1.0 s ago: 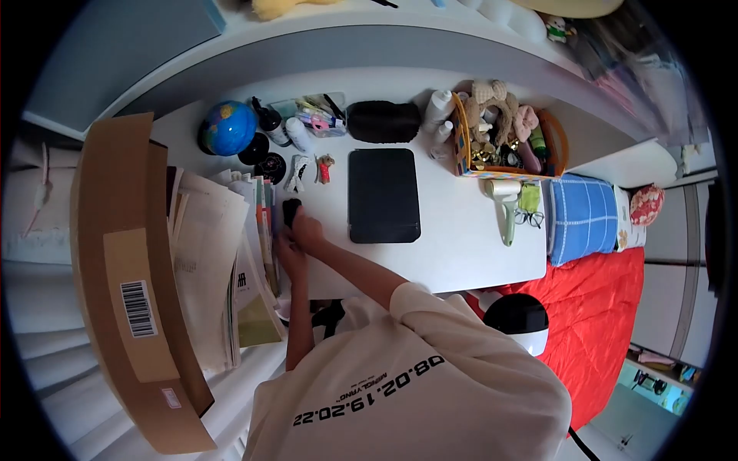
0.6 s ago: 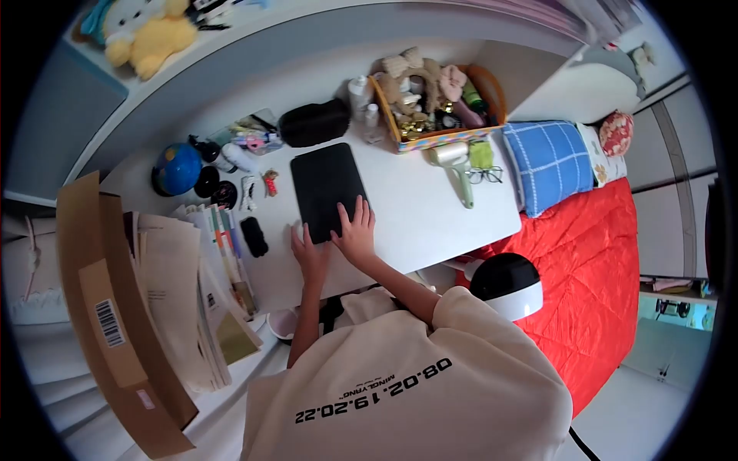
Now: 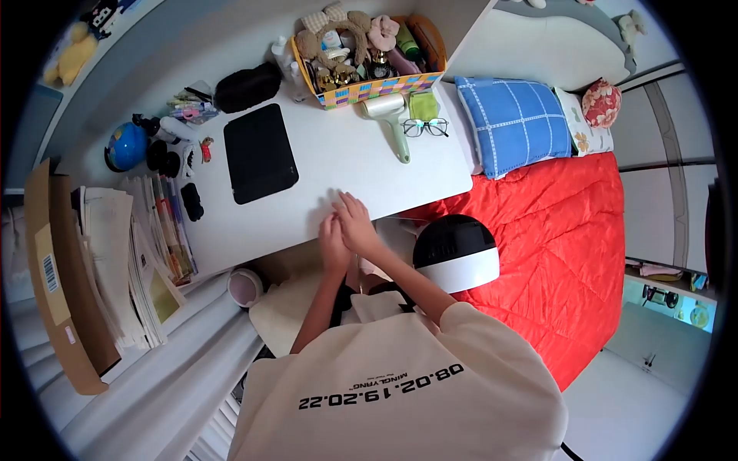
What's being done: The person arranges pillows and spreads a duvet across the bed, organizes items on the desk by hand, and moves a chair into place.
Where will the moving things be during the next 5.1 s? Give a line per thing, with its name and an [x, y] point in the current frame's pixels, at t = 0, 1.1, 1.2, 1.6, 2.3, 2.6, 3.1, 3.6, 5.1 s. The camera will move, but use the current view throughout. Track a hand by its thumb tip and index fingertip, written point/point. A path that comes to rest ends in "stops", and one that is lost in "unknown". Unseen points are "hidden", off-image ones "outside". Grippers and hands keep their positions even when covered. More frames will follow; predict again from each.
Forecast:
cream padded chair with black straps: [288, 311] [333, 394] [333, 396] [331, 400] [319, 394] [296, 358] [259, 293] [248, 311] hidden
left hand: [344, 227]/[338, 212] [357, 386]/[341, 389] [353, 396]/[337, 400] [304, 442]/[293, 446] [276, 435]/[283, 435] [247, 405]/[255, 406] [191, 308]/[198, 306] [226, 334]/[219, 333] outside
right hand: [339, 223]/[337, 202] [388, 380]/[382, 366] [386, 400]/[380, 385] [364, 397]/[374, 373] [376, 374]/[371, 376] [360, 338]/[356, 342] [318, 259]/[311, 263] [270, 276]/[282, 266] outside

